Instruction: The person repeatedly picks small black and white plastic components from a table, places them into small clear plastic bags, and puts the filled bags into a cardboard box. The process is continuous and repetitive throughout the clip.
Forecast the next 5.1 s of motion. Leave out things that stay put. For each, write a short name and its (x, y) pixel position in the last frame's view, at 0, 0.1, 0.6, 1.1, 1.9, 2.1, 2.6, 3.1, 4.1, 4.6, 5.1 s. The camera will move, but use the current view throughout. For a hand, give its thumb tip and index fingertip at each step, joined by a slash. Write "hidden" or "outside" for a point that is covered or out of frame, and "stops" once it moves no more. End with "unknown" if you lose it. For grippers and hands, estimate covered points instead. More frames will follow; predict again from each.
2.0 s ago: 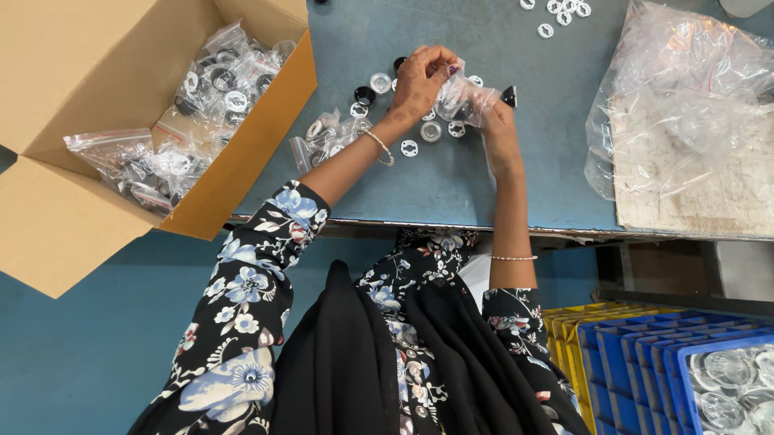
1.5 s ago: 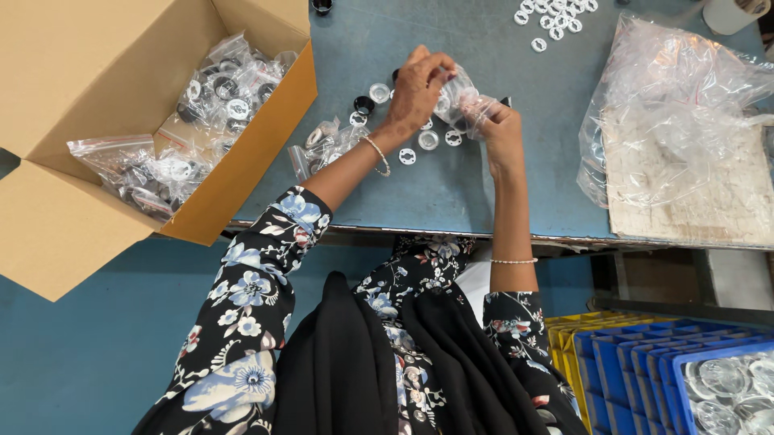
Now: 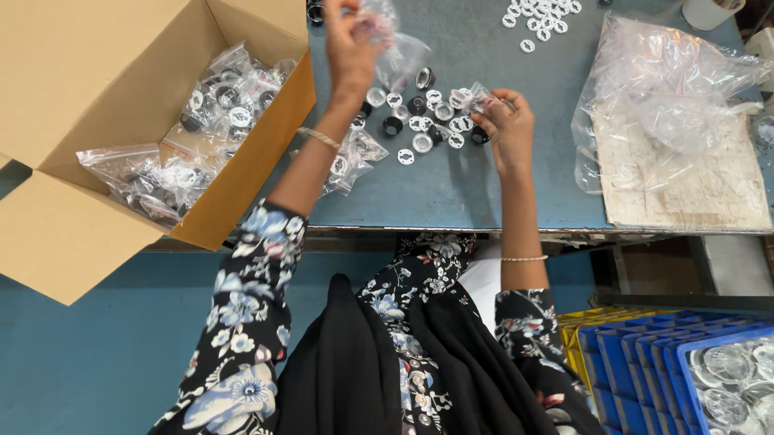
small clear zip bag: (393, 48) (348, 53) (307, 219) (316, 219) (369, 211) (371, 201) (374, 178) (378, 159) hidden hidden hidden
small clear zip bag: (360, 151) (360, 151) (360, 151) (339, 144) (387, 171) (391, 159) (429, 130) (435, 122) (461, 96) (463, 97) (441, 78)
left hand: (369, 7)/outside (339, 32)/(335, 21) (302, 173)/(292, 187) (330, 171)/(333, 165) (404, 167)/(403, 171) (392, 155)/(383, 151) (442, 160)/(434, 137) (423, 116)/(421, 110) (443, 87)/(438, 82) (445, 90)/(441, 84) (420, 60)/(417, 59)
right hand: (490, 101)/(495, 92) (478, 89)/(473, 85) (408, 67)/(407, 71) (388, 142)/(392, 140) (418, 158)/(416, 168) (425, 164)/(429, 170) (429, 151)/(433, 122) (448, 123)/(437, 115) (460, 94)/(457, 81) (459, 98)/(457, 89) (469, 94)/(461, 88)

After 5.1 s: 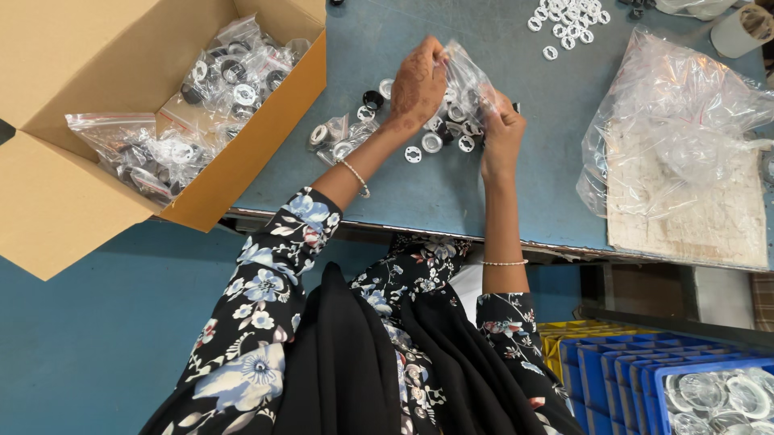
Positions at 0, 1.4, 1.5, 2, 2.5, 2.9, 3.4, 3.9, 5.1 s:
small clear zip bag: hidden (292, 220) (305, 214) (321, 211) (339, 207) (353, 209) (356, 222) (358, 233) (399, 230)
small clear zip bag: (327, 133) (327, 133) (327, 133) (345, 149) (390, 163) (391, 183) (391, 195) (395, 201) (425, 187)
left hand: (440, 60)/(437, 58) (290, 174)/(289, 165) (309, 166)/(299, 158) (324, 137)/(320, 128) (360, 159)/(368, 156) (383, 188)/(385, 186) (389, 181)/(394, 186) (395, 195)/(394, 195) (417, 194)/(416, 183)
right hand: (486, 100)/(478, 94) outside (421, 33)/(418, 38) (346, 170)/(346, 146) (390, 175)/(390, 138) (401, 192)/(418, 159) (420, 182)/(412, 191) (414, 188)/(407, 200) (418, 193)/(418, 176)

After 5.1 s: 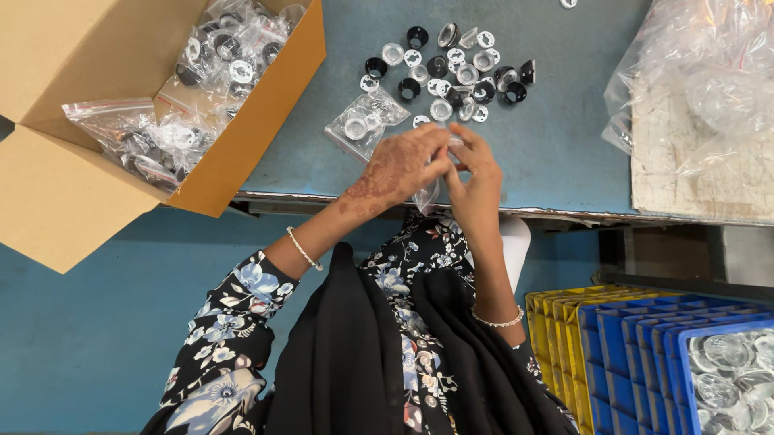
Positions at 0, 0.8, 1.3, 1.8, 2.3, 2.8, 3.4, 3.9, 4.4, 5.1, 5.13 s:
small clear zip bag: (424, 197) (393, 158) (372, 129) (401, 101) (410, 93) (397, 103) (365, 48) (295, 127) (319, 118) (343, 147) (345, 146)
small clear zip bag: (450, 151) (442, 113) (394, 84) (407, 72) (442, 59) (396, 73) hidden hidden hidden hidden hidden
small clear zip bag: (366, 122) (366, 122) (366, 122) (366, 122) (366, 122) (366, 122) (355, 125) (347, 127) (381, 119) (378, 133) (379, 132)
left hand: (443, 158)/(442, 147) (424, 106)/(432, 107) (381, 73)/(382, 75) (394, 57)/(392, 59) (435, 57)/(430, 52) (405, 52)/(403, 49) (352, 51)/(386, 51) (298, 111)/(303, 112) (352, 120)/(349, 96) (377, 149)/(369, 153) (377, 149)/(368, 154)
right hand: (443, 157)/(444, 139) (469, 114)/(464, 105) (506, 14)/(504, 4) outside (454, 59)/(464, 53) (473, 56)/(465, 54) (353, 101)/(341, 67) (379, 153)/(362, 131) (394, 97)/(394, 92) (383, 138)/(380, 152) (385, 138)/(382, 152)

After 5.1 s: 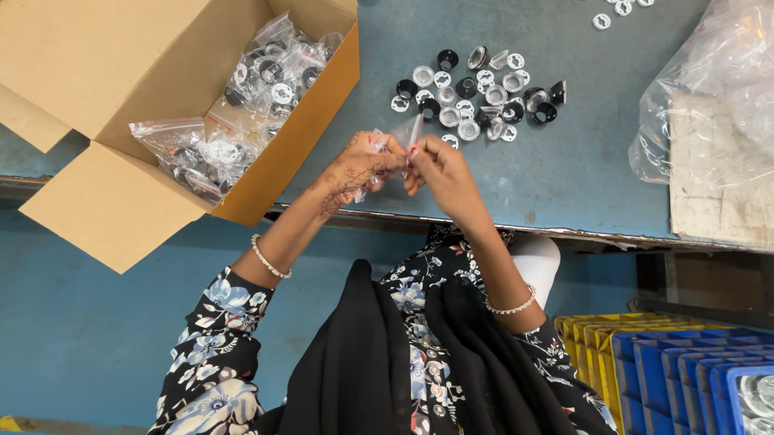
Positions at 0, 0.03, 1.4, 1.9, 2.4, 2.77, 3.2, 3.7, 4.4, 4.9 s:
small clear zip bag: (373, 157) (375, 157) (381, 136) (391, 50) (387, 75) (398, 98) (377, 105) (351, 170) (326, 199) (351, 180)
small clear zip bag: (408, 143) (409, 142) (443, 125) (443, 65) (438, 68) (455, 88) (427, 88) (386, 170) hidden hidden
small clear zip bag: hidden hidden hidden hidden hidden hidden hidden hidden (276, 38) (368, 82)
tiny clear hardware packet: hidden hidden hidden hidden hidden hidden (466, 91) outside outside outside
left hand: (405, 160)/(397, 163) (405, 160)/(397, 164) (421, 103)/(408, 116) (420, 35)/(407, 57) (412, 43)/(402, 64) (431, 70)/(419, 87) (397, 74)/(395, 87) (363, 151)/(360, 144) (333, 165)/(345, 158) (353, 116)/(373, 115)
right hand: (411, 149)/(408, 162) (413, 149)/(409, 163) (437, 139)/(434, 114) (484, 98)/(486, 91) (474, 94)/(473, 84) (455, 105)/(455, 80) (446, 112)/(442, 104) outside (298, 52)/(303, 32) (381, 48)/(387, 32)

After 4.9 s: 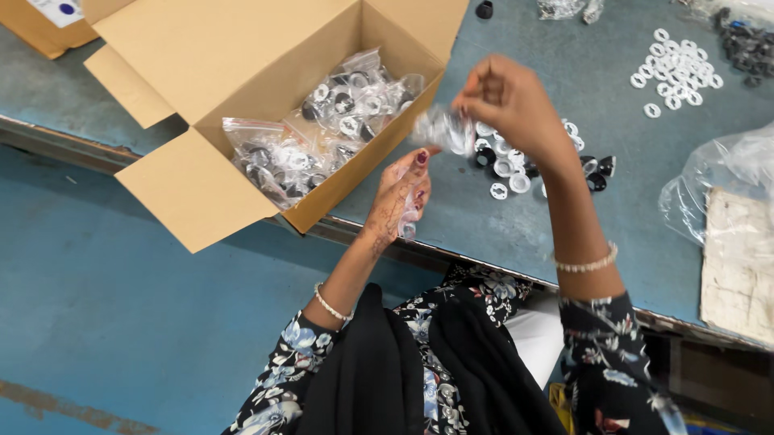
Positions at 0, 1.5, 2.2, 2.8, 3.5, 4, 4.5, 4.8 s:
small clear zip bag: (409, 214) (449, 245) (453, 243) (484, 223) (448, 228) (478, 180) (486, 131) (522, 132)
small clear zip bag: (445, 130) (489, 222) (494, 225) (507, 218) (497, 207) (520, 169) (498, 141) hidden
left hand: (426, 158)/(440, 159) (486, 225)/(486, 224) (482, 219)/(484, 222) (500, 226)/(494, 216) (479, 193)/(473, 188) (498, 153)/(497, 152) (494, 134)/(490, 125) (538, 134)/(526, 122)
right hand: (464, 104)/(473, 92) (501, 229)/(502, 222) (505, 227)/(501, 228) (503, 226)/(502, 208) (509, 221)/(512, 215) (546, 186)/(549, 185) (593, 181)/(594, 181) (595, 177)/(596, 176)

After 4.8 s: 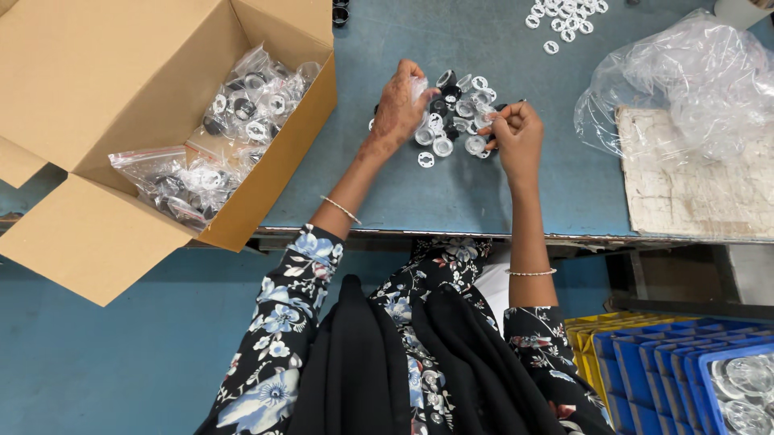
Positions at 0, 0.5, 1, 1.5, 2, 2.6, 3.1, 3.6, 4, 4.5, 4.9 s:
small clear zip bag: (418, 91) (394, 103) (296, 204) (290, 206) (289, 202) (286, 204) (319, 220) (311, 218) (351, 202) (382, 245) (402, 215)
bunch of filled zip bags: (157, 174) (157, 174) (157, 174) (157, 174) (178, 187) (196, 92) (361, 163) (344, 149) stops
small clear zip bag: hidden hidden hidden hidden hidden hidden hidden hidden (363, 161) (425, 195) (428, 194)
tiny clear hardware packet: (486, 115) (479, 103) outside outside outside outside hidden hidden hidden hidden hidden
left hand: (435, 89)/(419, 79) (397, 88)/(394, 83) (300, 196)/(307, 193) (302, 189)/(300, 192) (301, 193)/(299, 185) (298, 190)/(296, 191) (330, 178)/(333, 183) (323, 182)/(325, 180) (381, 181)/(375, 183) (413, 206)/(414, 214) (419, 216)/(417, 218)
right hand: (499, 118)/(499, 117) (494, 102)/(488, 90) outside (195, 177)/(160, 144) (205, 190)/(155, 183) (228, 79)/(210, 56) (381, 163)/(382, 147) (368, 149)/(377, 113) (383, 170)/(373, 173) (435, 190)/(427, 203) (437, 196)/(434, 212)

